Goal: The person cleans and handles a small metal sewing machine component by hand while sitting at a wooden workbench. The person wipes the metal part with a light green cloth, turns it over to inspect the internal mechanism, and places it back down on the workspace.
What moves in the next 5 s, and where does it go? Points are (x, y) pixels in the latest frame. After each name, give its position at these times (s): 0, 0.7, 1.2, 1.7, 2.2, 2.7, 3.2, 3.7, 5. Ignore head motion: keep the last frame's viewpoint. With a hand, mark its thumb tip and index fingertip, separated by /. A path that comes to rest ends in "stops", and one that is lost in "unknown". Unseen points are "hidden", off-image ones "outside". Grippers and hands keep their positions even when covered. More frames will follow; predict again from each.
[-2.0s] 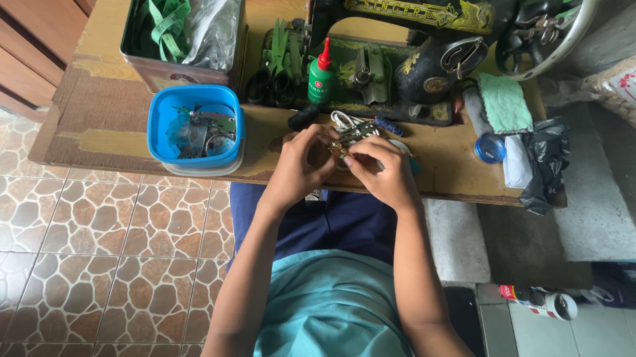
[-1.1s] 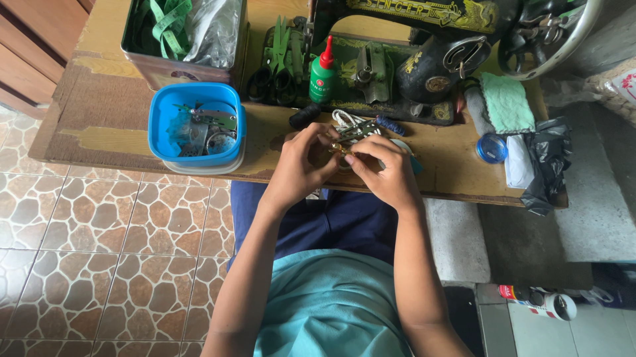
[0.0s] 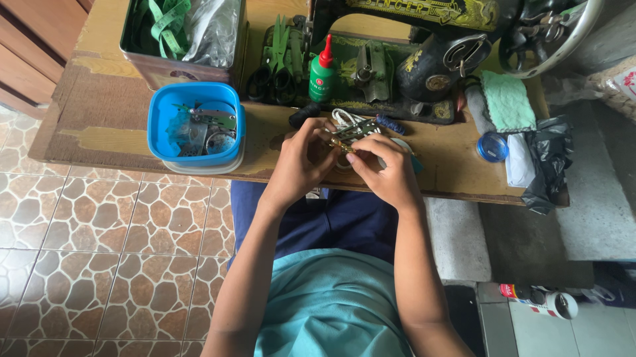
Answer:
small gold metal part: (341, 145) (340, 145) (344, 145) (346, 144) (350, 147) (354, 149) (363, 151) (361, 149) (357, 144)
left hand: (339, 150)/(331, 127) (338, 151)/(330, 130) (340, 150)/(332, 129) (340, 150)/(334, 138) (343, 155)/(334, 150) (345, 159)/(337, 154) (347, 159)/(344, 150) (347, 160)/(342, 152) (345, 151)/(339, 144)
right hand: (349, 156)/(354, 147) (348, 156)/(354, 149) (351, 152)/(355, 146) (354, 150)/(357, 142) (354, 151)/(360, 146) (357, 155)/(360, 146) stops

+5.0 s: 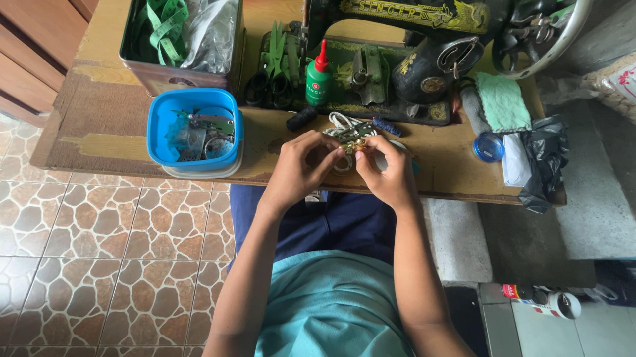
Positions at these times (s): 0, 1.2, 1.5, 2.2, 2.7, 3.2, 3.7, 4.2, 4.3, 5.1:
right hand: (357, 154)/(359, 146) (358, 156)/(361, 149) (356, 155)/(357, 147) (355, 156)/(357, 151) (354, 155)/(357, 148) (351, 155)/(357, 150) (352, 153)/(357, 148) (352, 153)/(358, 141) (352, 152)/(360, 141) (355, 149)/(364, 132)

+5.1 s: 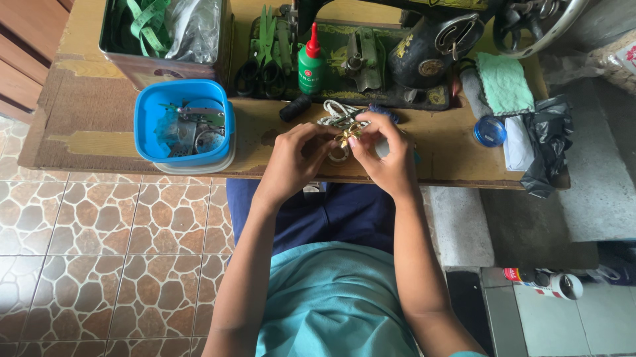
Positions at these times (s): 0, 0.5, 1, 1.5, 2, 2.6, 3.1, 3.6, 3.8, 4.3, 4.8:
left hand: (335, 145)/(335, 130) (333, 140)/(331, 137) (333, 141)/(326, 141) (339, 149)/(331, 130) (337, 148)/(334, 123) (335, 149)/(331, 126) (334, 149)/(331, 125) (333, 147)/(330, 126) (332, 149)/(329, 127) stops
right hand: (351, 138)/(359, 120) (348, 138)/(357, 132) (346, 149)/(350, 128) (346, 149)/(350, 127) (347, 148)/(347, 124) (345, 148)/(349, 127) (344, 151)/(346, 128) (345, 150)/(348, 130) (345, 152)/(346, 128) (346, 151)/(348, 129) (347, 148)/(348, 129)

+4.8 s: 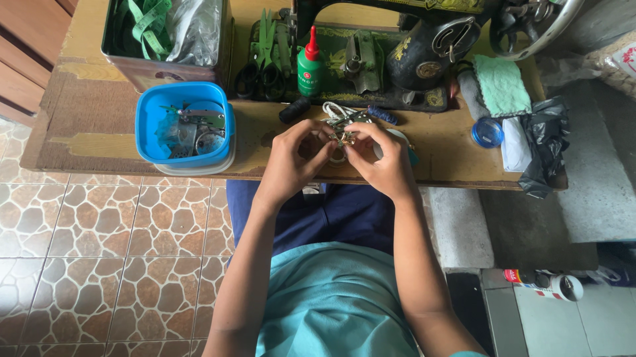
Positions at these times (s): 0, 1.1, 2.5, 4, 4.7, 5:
left hand: (334, 144)/(329, 132) (333, 144)/(328, 135) (331, 145)/(328, 113) (331, 148)/(328, 121) stops

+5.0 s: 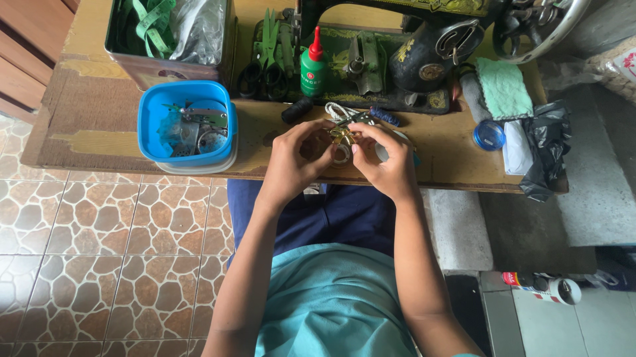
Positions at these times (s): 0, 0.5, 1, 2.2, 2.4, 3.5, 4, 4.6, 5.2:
left hand: (333, 149)/(331, 123) (332, 148)/(331, 124) (332, 148)/(331, 124) (332, 144)/(328, 136) stops

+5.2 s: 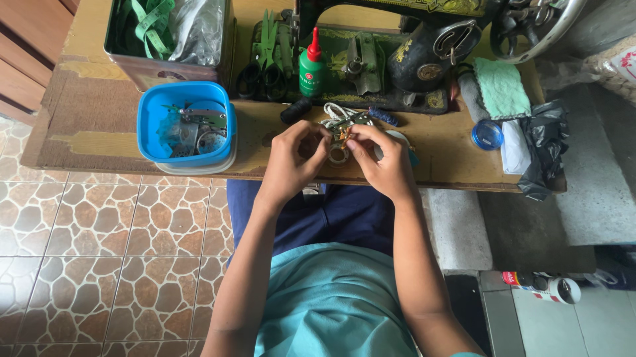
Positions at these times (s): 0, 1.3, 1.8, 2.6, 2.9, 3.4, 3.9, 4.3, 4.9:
left hand: (329, 141)/(325, 135) (334, 146)/(329, 141) (336, 148)/(332, 136) (342, 153)/(335, 147) (334, 144)/(330, 141) (333, 146)/(330, 138) stops
right hand: (350, 143)/(353, 128) (347, 147)/(350, 136) (353, 146)/(355, 139) (349, 148)/(357, 143) (350, 147)/(355, 142) (349, 149)/(355, 128) (347, 147)/(350, 136) (348, 147)/(352, 139) (351, 149)/(355, 143)

